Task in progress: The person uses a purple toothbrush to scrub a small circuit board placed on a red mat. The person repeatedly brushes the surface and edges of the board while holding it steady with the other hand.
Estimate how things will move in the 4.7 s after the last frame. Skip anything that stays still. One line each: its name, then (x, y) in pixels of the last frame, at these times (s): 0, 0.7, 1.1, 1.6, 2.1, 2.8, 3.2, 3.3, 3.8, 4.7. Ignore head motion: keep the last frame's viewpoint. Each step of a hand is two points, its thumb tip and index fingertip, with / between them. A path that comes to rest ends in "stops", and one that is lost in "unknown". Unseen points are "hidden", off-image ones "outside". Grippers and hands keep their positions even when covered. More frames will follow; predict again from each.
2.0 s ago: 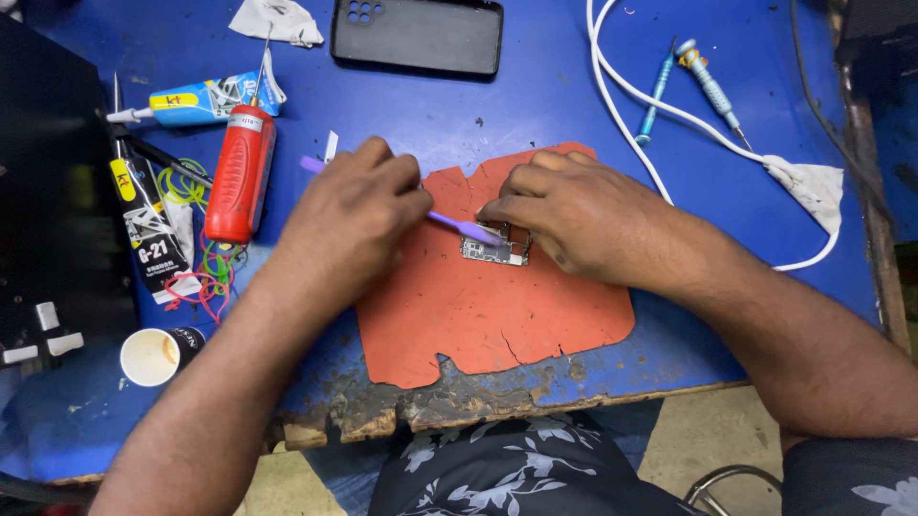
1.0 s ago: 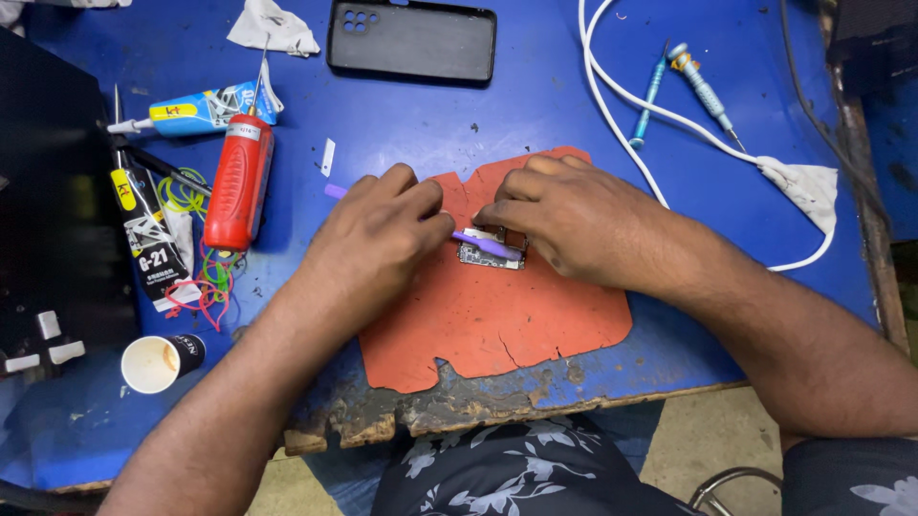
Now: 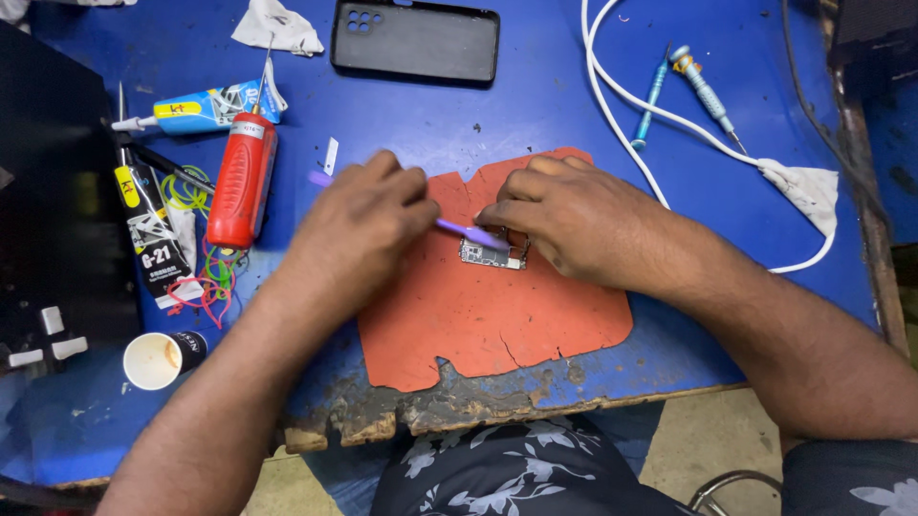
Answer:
purple toothbrush: (442, 224) (455, 233) (453, 233) (455, 235) (434, 219) (457, 236) (443, 229) (435, 221) (437, 225) (519, 184)
left hand: (415, 236)/(425, 228) (420, 242)/(428, 233) (422, 242)/(429, 233) (418, 236)/(423, 230) (411, 231)/(424, 223) (420, 237)/(428, 228) (420, 236)/(426, 230) (416, 235)/(426, 229) (407, 234)/(421, 220) (477, 267)/(481, 207)
right hand: (534, 238)/(482, 220) (535, 237)/(483, 221) (536, 238)/(483, 219) (538, 238)/(484, 220) (538, 236)/(483, 220) (538, 236)/(484, 220) (537, 237)/(482, 221) (538, 236)/(482, 220) (536, 237)/(483, 220) (542, 214)/(525, 186)

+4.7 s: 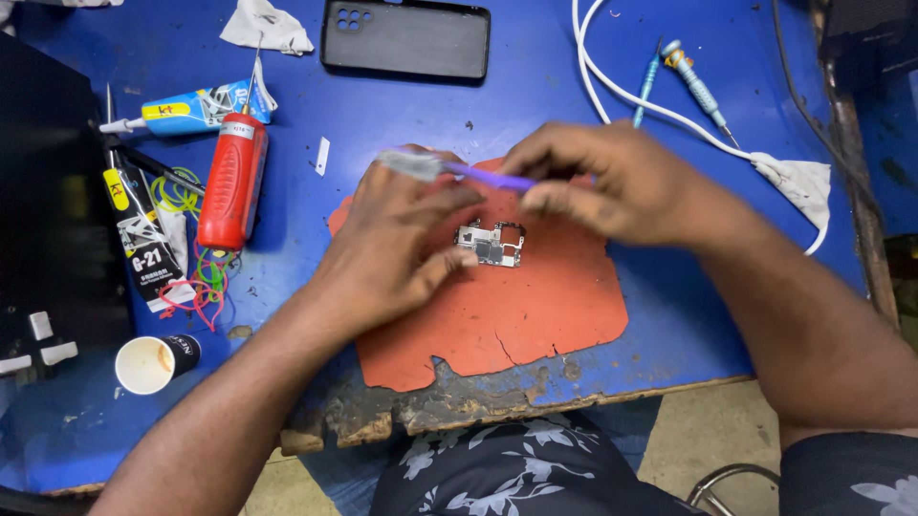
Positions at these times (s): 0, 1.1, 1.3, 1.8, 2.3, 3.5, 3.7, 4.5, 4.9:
purple toothbrush: (511, 182) (529, 205) (519, 211) (508, 214) (530, 198) (515, 211) (497, 225) (523, 211) (528, 211)
small circuit board: (491, 245) (469, 230) stops
left hand: (470, 265)/(473, 205) (451, 261)/(438, 214) (450, 261)/(440, 217) (447, 261)/(443, 218) (447, 260)/(443, 217) (444, 261)/(444, 216) (442, 261)/(445, 215) (451, 262)/(445, 216) (452, 264)/(447, 216)
right hand: (535, 211)/(517, 184) (553, 224)/(540, 209) (556, 223)/(547, 208) (551, 223)/(541, 209) (554, 217)/(540, 204) (554, 229)/(541, 216) (551, 231)/(532, 217) (556, 232)/(535, 218) (567, 231)/(548, 220)

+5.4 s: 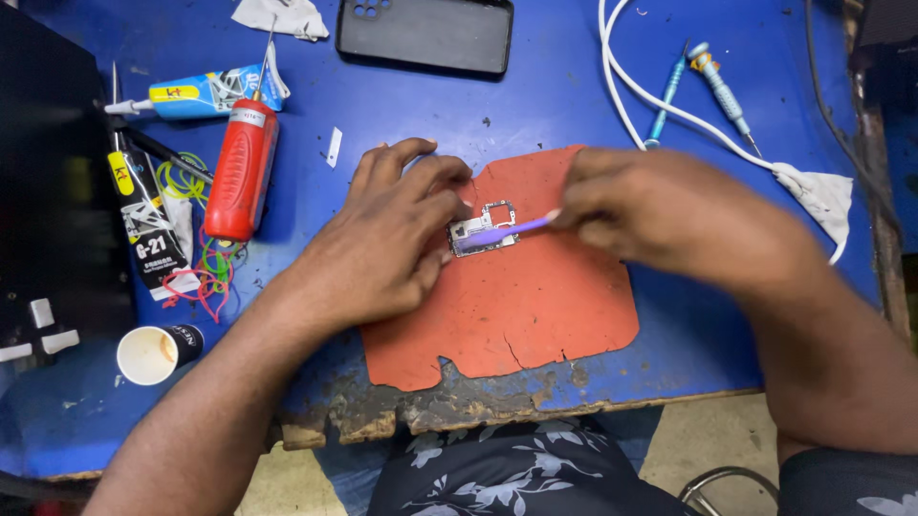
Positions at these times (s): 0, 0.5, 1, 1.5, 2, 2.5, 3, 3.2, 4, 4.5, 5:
purple toothbrush: (542, 222) (527, 226) (553, 213) (522, 234) (553, 220) (530, 230) (544, 219) (558, 214) (538, 224) (546, 220) (532, 228)
left hand: (437, 253)/(458, 214) (432, 227)/(460, 212) stops

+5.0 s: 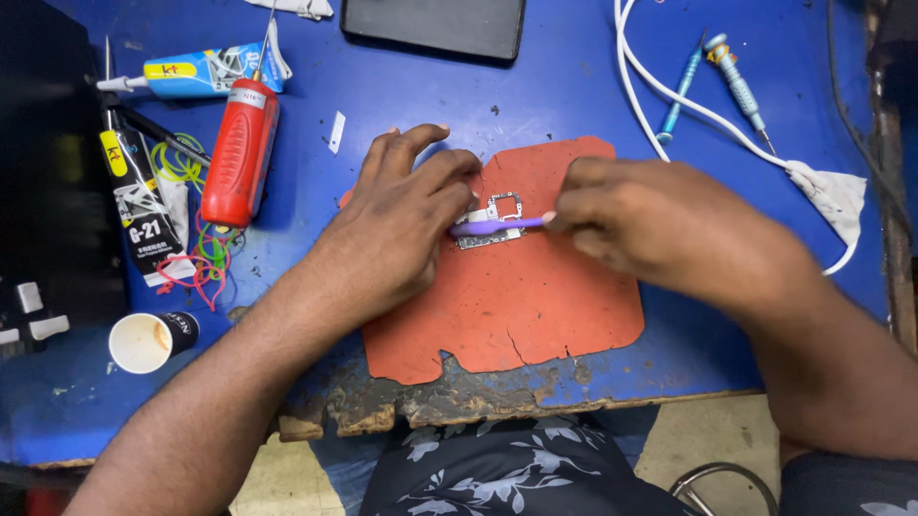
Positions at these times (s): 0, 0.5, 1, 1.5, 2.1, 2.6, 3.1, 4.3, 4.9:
purple toothbrush: (538, 222) (564, 213) (541, 227) (565, 214) (572, 205) (531, 218) (567, 203) (549, 218) (604, 96)
left hand: (438, 222)/(459, 208) (436, 222)/(460, 205) (439, 220)/(461, 206) (438, 221)/(462, 206) (437, 222)/(460, 204) (440, 221)/(462, 203) (439, 221)/(460, 203) (437, 220)/(461, 203) (464, 236)/(457, 204)
right hand: (600, 240)/(577, 222) (590, 241)/(571, 222) (591, 246)/(574, 228) (598, 240)/(577, 222) (595, 228)/(574, 210) (596, 230)/(575, 219) (582, 226)/(563, 212) (604, 238)/(574, 220) (617, 109)/(624, 87)

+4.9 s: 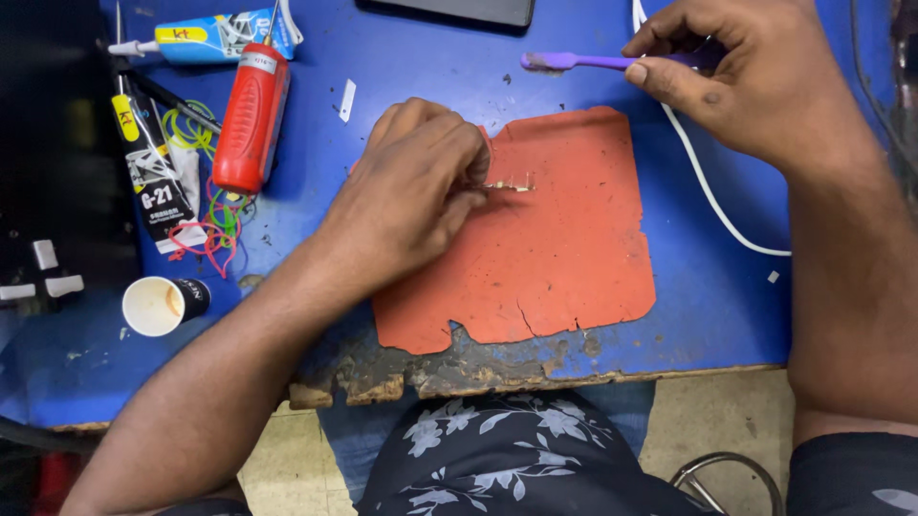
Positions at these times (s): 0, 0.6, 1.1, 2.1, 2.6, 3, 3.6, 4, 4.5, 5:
purple toothbrush: (620, 63) (543, 177) (570, 167) (573, 175) (538, 188) (555, 183) (537, 190) (565, 179) (540, 185) (558, 170)
small circuit board: (499, 186) (485, 203) stops
left hand: (475, 206)/(469, 172) (436, 155)/(443, 146) (487, 234)/(482, 178) (486, 241)/(485, 183) (485, 237)/(486, 179) stops
right hand: (633, 76)/(641, 53) (587, 186)/(579, 165) (581, 193)/(572, 177) (607, 195)/(583, 183) (607, 196)/(585, 182) (602, 194)/(577, 181) (595, 202)/(567, 188) (602, 199)/(578, 184) (607, 198)/(585, 184) (599, 193)/(580, 180)

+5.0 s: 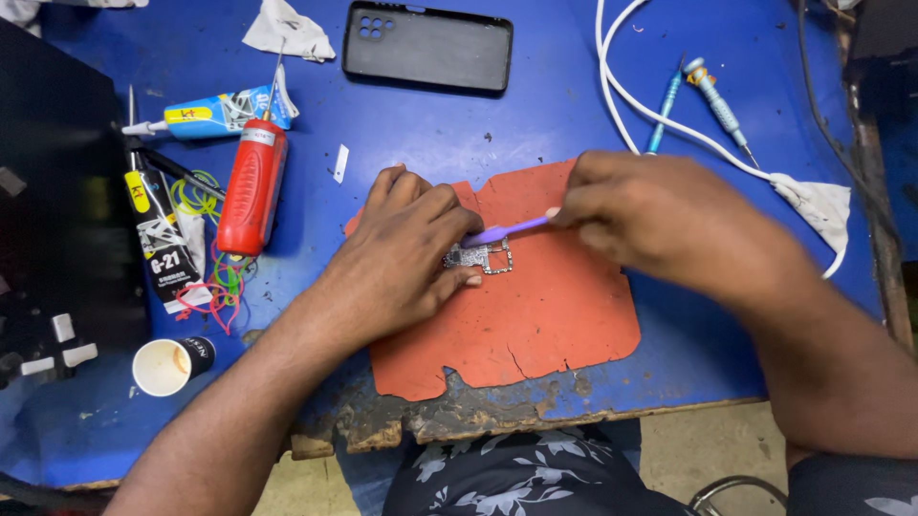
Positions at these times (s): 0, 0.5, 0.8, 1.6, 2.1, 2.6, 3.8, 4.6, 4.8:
purple toothbrush: (542, 221) (541, 223) (534, 224) (516, 235) (553, 218) (509, 236) (520, 234) (540, 224) (510, 235)
right hand: (582, 242)/(563, 230) (576, 247)/(552, 229) (575, 247)/(547, 232) (566, 251)/(542, 234) (576, 245)/(557, 231) (567, 250)/(538, 234) (569, 249)/(546, 233) (583, 247)/(560, 231) (570, 252)/(548, 235)

